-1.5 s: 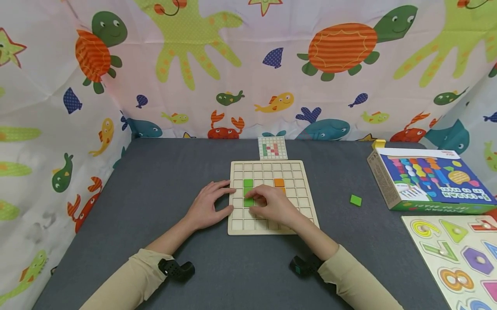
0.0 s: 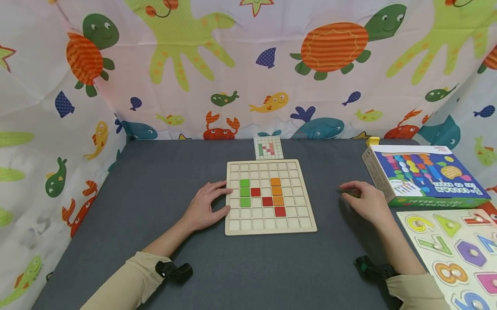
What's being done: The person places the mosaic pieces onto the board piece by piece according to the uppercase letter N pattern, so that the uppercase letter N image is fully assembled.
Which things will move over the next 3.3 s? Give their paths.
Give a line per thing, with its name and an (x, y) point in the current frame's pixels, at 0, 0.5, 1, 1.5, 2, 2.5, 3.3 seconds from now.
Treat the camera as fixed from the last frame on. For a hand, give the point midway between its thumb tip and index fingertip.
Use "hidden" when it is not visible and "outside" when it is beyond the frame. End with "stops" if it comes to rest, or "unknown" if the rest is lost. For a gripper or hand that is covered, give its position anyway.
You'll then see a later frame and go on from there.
green square mosaic tile: (345, 196) (341, 196) (332, 196) (310, 197) (279, 201) (251, 213) (245, 213)
right hand: (341, 191) (339, 194) (331, 194) (310, 194) (279, 201) (252, 213) (248, 214)

